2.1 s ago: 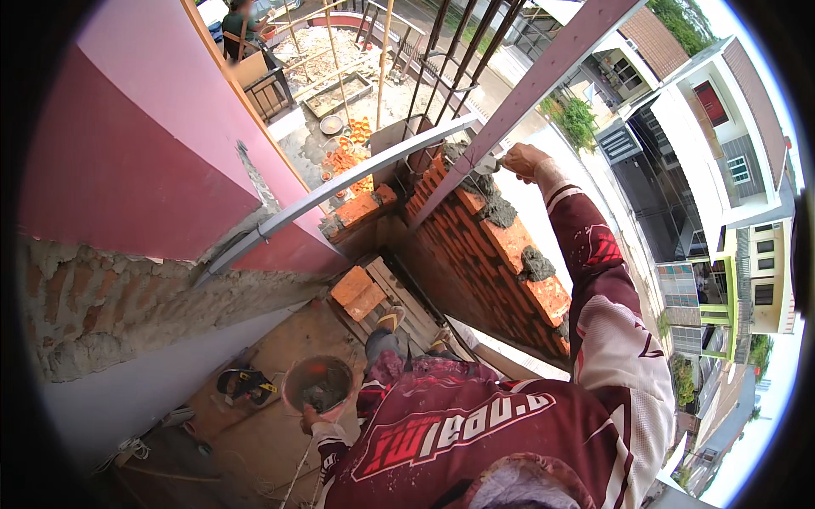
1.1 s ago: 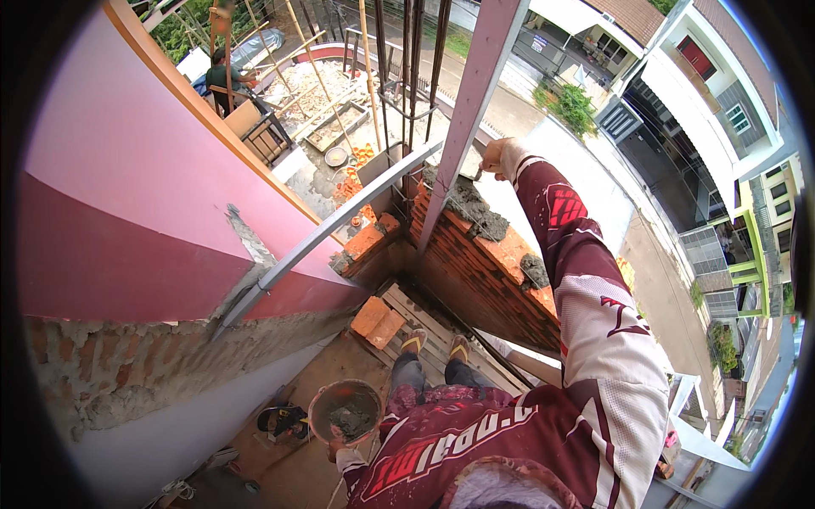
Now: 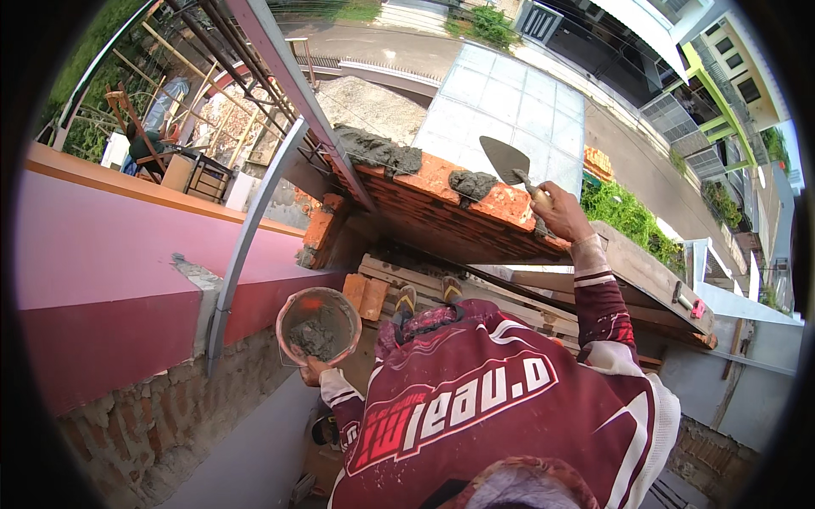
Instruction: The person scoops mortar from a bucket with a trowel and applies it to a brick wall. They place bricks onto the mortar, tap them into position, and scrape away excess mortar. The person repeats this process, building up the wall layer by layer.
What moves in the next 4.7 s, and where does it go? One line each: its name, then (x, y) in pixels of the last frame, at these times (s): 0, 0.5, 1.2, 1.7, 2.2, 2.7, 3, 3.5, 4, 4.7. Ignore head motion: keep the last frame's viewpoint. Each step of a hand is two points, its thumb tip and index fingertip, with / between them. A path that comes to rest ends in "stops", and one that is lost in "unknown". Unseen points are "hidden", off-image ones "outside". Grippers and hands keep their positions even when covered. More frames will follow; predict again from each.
steel trowel with wooden handle: (513, 168) (504, 182) (495, 187) (492, 190) (435, 152) (449, 163) (479, 169) (443, 161) (430, 166) (373, 244)
mortar-stained orange bucket: (318, 327) (383, 278) (432, 235) (435, 234) (417, 218) (400, 221) (380, 246) (344, 316) (356, 296) (367, 257)
left hand: (308, 353)/(309, 360) (358, 289)/(355, 298) (408, 243)/(404, 254) (413, 244)/(407, 251) (388, 233)/(387, 241) (372, 244)/(375, 252) (353, 277)/(352, 277) (333, 345)/(335, 346) (334, 316)/(336, 326) (328, 279)/(324, 298)
right hand: (530, 203)/(537, 198) (520, 199)/(524, 198) (510, 202)/(515, 202) (506, 203)/(510, 207) (460, 168)/(462, 164) (471, 172)/(477, 173) (521, 174)/(515, 167) (478, 162)/(475, 159) (455, 175)/(458, 169) (403, 255)/(395, 238)

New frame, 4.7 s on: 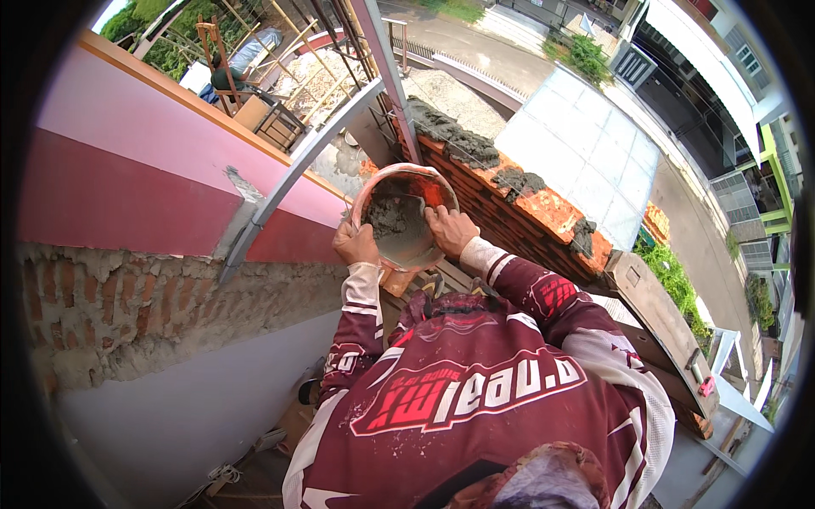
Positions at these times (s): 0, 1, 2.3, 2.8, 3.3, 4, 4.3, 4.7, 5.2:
steel trowel with wooden handle: (414, 206) (435, 220) (442, 231) (461, 206) (495, 135) (495, 151) (510, 163) (526, 157) (444, 94)
mortar-stained orange bucket: (404, 216) (412, 203) (416, 207) (408, 232) (363, 273) (358, 297) (354, 296) (354, 304) (361, 341)
left hand: (362, 225)/(352, 241) (379, 219)/(374, 224) (391, 214)/(381, 226) (369, 252)/(361, 261) (334, 299)/(333, 303) (334, 326)/(336, 329) (329, 324)/(332, 327) (335, 337)/(338, 341) (340, 366)/(343, 367)
right hand: (438, 224)/(435, 207) (448, 234)/(453, 233) (456, 242)/(466, 245) (496, 219)/(496, 239) (510, 162)/(514, 159) (509, 152)/(521, 156) (528, 164)/(532, 168) (548, 143)/(548, 156) (458, 86)/(459, 98)

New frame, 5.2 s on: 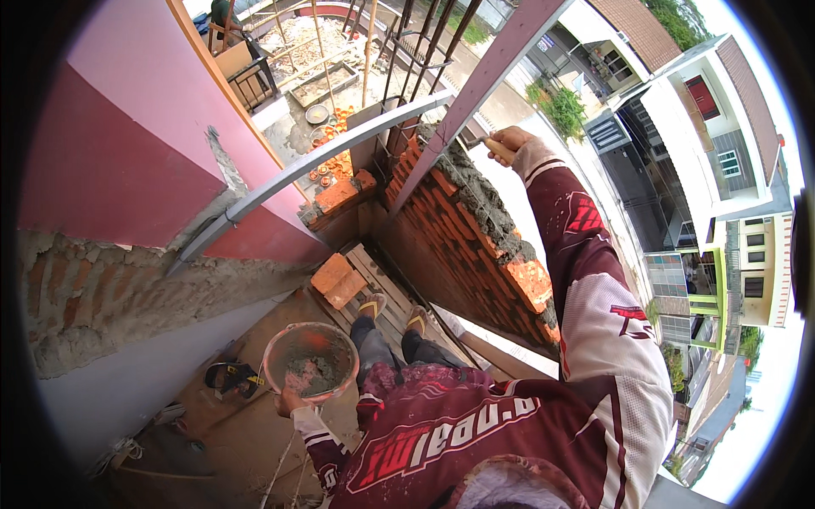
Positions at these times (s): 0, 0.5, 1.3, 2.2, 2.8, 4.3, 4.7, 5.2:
steel trowel with wooden handle: (476, 135) (468, 268) (430, 219) (424, 262) (426, 272) (461, 324) (478, 303) (485, 315)
mortar-stained orange bucket: (309, 363) (308, 316) (303, 309) (385, 243) (430, 251) (487, 311) (484, 305) (474, 313)
left hand: (286, 386)/(287, 387) (276, 338)/(274, 337) (263, 319)/(257, 322) (362, 235)/(361, 228) (388, 237)/(377, 243) (449, 301)/(442, 309) (442, 293)/(439, 299) (458, 321)/(463, 324)
right hand: (495, 133)/(489, 145) (460, 302)/(471, 297) (417, 247)/(427, 244) (428, 301)/(437, 295) (438, 297)/(445, 285) (459, 352)/(454, 350) (482, 336)/(489, 313) (474, 342)/(480, 330)

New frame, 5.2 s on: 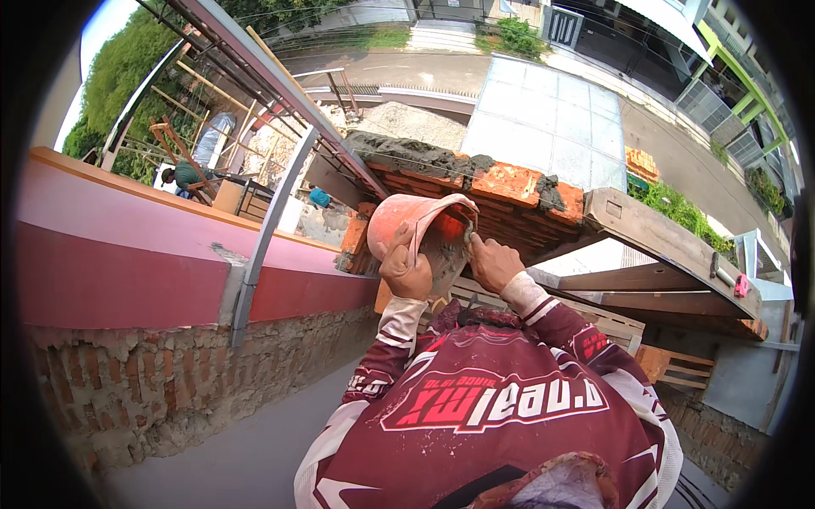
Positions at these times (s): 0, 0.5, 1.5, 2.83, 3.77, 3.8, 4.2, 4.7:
steel trowel with wooden handle: (466, 238) (437, 255) (458, 250) (454, 147) (454, 132) (450, 132) (430, 203) (495, 266)
mortar-stained orange bucket: (423, 238) (442, 232) (428, 231) (372, 304) (392, 341) (393, 342) (408, 359) (384, 381)
left hand: (415, 253)/(417, 252) (407, 256)/(399, 265) (387, 248)/(379, 261) (353, 329)/(354, 336) (387, 360)/(393, 365) (388, 359)/(395, 364) (403, 379)/(409, 379) (391, 392)/(403, 394)
right hand: (471, 267)/(474, 254) (465, 275)/(460, 276) (482, 263)/(481, 250) (477, 169)/(478, 160) (482, 132)/(486, 140) (480, 134)/(483, 140) (467, 204)/(465, 199) (525, 269)/(525, 263)

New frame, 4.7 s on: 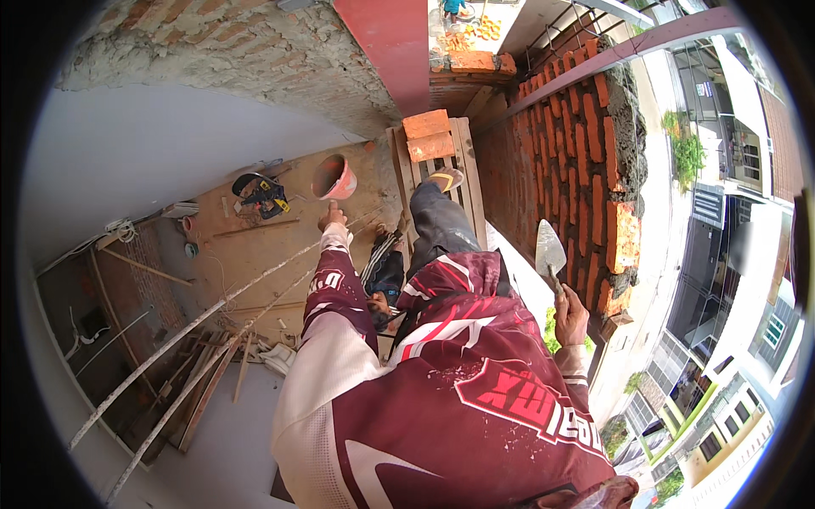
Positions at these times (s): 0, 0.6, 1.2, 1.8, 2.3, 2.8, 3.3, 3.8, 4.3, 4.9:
steel trowel with wooden handle: (550, 258) (476, 344) (410, 290) (459, 338) (485, 326) (432, 321) (440, 350) (448, 331) (478, 362) (480, 350)
mortar-stained orange bucket: (334, 178) hidden hidden hidden hidden hidden (388, 378) hidden hidden hidden
left hand: (333, 199)/(338, 211) (412, 158)/(410, 151) (533, 156)/(536, 151) (415, 153)/(412, 148) (436, 185)/(427, 183) (498, 156)/(490, 153) (513, 150)/(506, 145) (499, 253)/(495, 249) (478, 249)/(476, 245) (447, 259)/(441, 255)
right hand: (562, 296)/(563, 289) (460, 346)/(454, 348) (401, 292)/(392, 293) (439, 338)/(434, 341) (465, 327)/(462, 331) (418, 313)/(412, 322) (432, 345)/(428, 341) (447, 332)/(439, 329) (480, 372)/(475, 376) (559, 452)/(567, 450)

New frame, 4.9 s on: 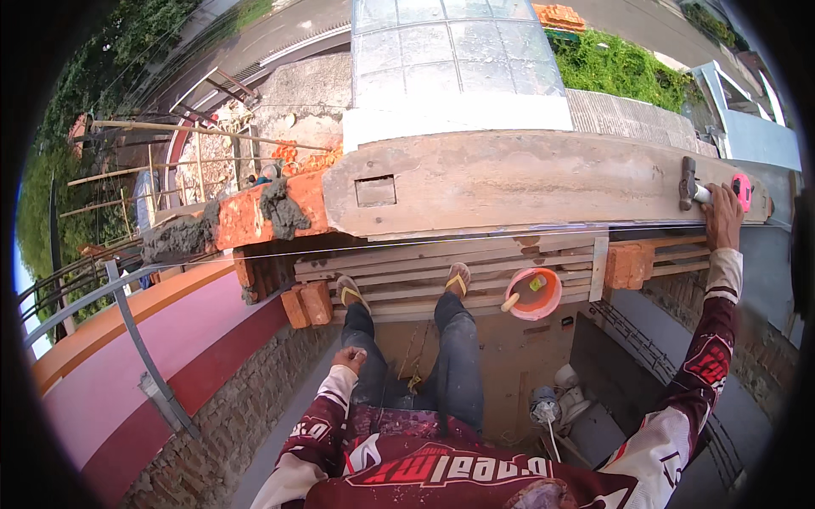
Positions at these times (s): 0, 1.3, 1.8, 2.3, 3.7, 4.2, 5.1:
hammer with white handle: (698, 190) (296, 300) (276, 323) (278, 320) (363, 272) (384, 275) (373, 291)
red clay brick: (295, 307) (295, 307) (296, 308) (297, 308) (308, 320) stops
left hand: (363, 352)/(362, 354) (319, 319)/(295, 322) (320, 322)/(301, 324) (322, 324)/(304, 327) (319, 331)/(330, 323) (312, 312)/(323, 325) (324, 309)/(320, 328)
right hand: (711, 207)/(712, 186) (321, 293)/(321, 288) (298, 317)/(301, 309) (300, 320)/(306, 312) (384, 276)/(396, 272) (405, 279)/(421, 278) (395, 296)/(415, 292)

